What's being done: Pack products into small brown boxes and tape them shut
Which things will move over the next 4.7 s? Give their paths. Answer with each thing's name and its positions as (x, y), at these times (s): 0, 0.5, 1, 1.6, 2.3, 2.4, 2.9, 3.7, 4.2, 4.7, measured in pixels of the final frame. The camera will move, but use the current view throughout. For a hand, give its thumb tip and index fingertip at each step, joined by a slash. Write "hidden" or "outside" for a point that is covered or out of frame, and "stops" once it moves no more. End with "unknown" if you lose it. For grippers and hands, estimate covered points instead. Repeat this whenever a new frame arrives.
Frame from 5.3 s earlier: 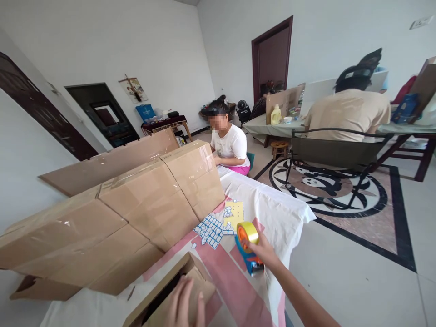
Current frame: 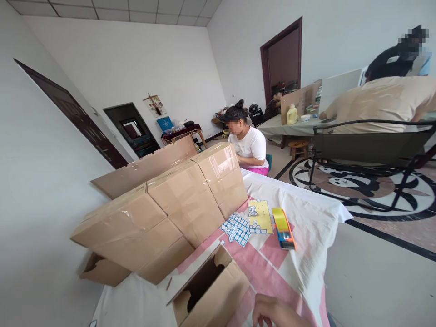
small brown cardboard box: (210, 291) (210, 291) (212, 290) (212, 291) (210, 293) (210, 290) (207, 293) (214, 298) (212, 293) (213, 293)
strip of clear tape: hidden hidden (216, 315) (207, 290) (201, 285) (201, 280) (209, 281) (218, 282) stops
right hand: outside outside (237, 294)/(242, 301) (207, 267)/(209, 273) (209, 271)/(209, 267) (209, 273)/(208, 258) (212, 254)/(214, 254) (244, 227)/(244, 227) (242, 230)/(242, 226) (241, 231)/(242, 227)

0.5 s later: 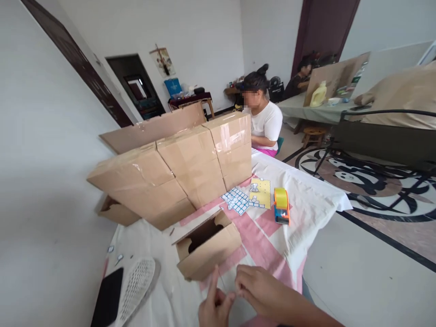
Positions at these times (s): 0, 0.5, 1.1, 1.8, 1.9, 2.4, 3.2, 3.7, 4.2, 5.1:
strip of clear tape: hidden (224, 257) (209, 241) (204, 237) (204, 233) (212, 235) (219, 237) stops
right hand: (243, 290)/(244, 297) (239, 247)/(241, 253) (209, 225)/(210, 230) (210, 229)/(210, 225) (210, 230)/(210, 219) (214, 216)/(215, 217) (246, 200)/(245, 200) (243, 203)/(243, 199) (242, 203)/(243, 201) (248, 203)/(244, 204)

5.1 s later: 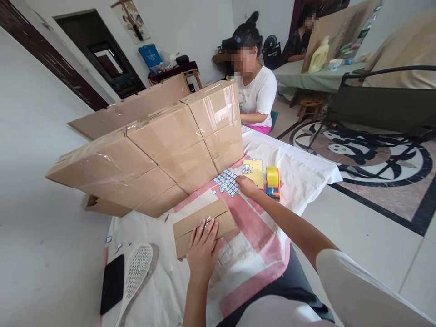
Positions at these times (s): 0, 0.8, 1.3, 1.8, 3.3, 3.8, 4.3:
small blue-edged white label: hidden hidden (248, 182) (259, 190) (248, 218) (236, 214) (234, 213)
left hand: (218, 236)/(217, 223) (231, 181)/(232, 182) (242, 178)/(239, 179) (252, 178)/(249, 183) (201, 209)/(199, 205) unknown
right hand: (239, 183)/(236, 184) (238, 179)/(235, 178) (243, 180)/(240, 180) (257, 187)/(254, 189) (250, 215)/(247, 210) (235, 211)/(233, 205) (233, 211)/(230, 206)

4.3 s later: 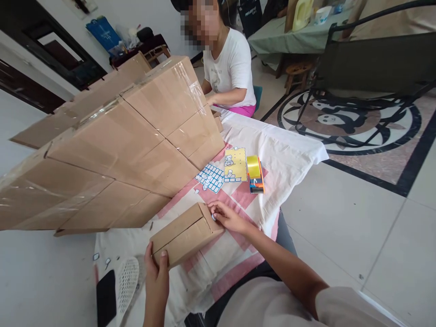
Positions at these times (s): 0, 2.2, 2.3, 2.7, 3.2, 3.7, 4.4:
small brown cardboard box: (186, 234) (178, 254) (191, 249) (247, 193) (303, 135) (242, 124) (204, 150)
small blue-edged white label: (214, 216) (208, 244) (227, 244) (277, 197) (322, 155) (256, 133) (229, 151)
small brown cardboard box: (72, 233) (72, 233) (72, 233) (72, 233) (72, 233) (72, 233) (55, 228)
right hand: (212, 215)/(208, 209) (218, 261)/(206, 211) (229, 261)/(225, 210) unknown

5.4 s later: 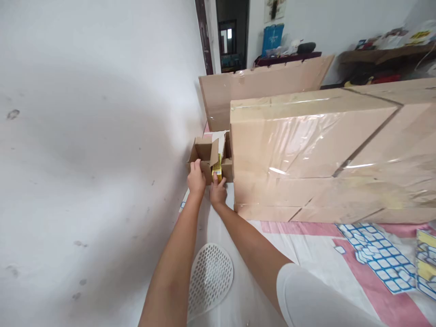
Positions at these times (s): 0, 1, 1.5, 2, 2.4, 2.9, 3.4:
small brown cardboard box: (203, 159) (185, 282) outside outside outside outside outside
yellow snack carton: hidden (210, 169) (196, 179) (196, 233) outside outside outside
left hand: (202, 172)/(201, 161) outside/(169, 314) outside unknown

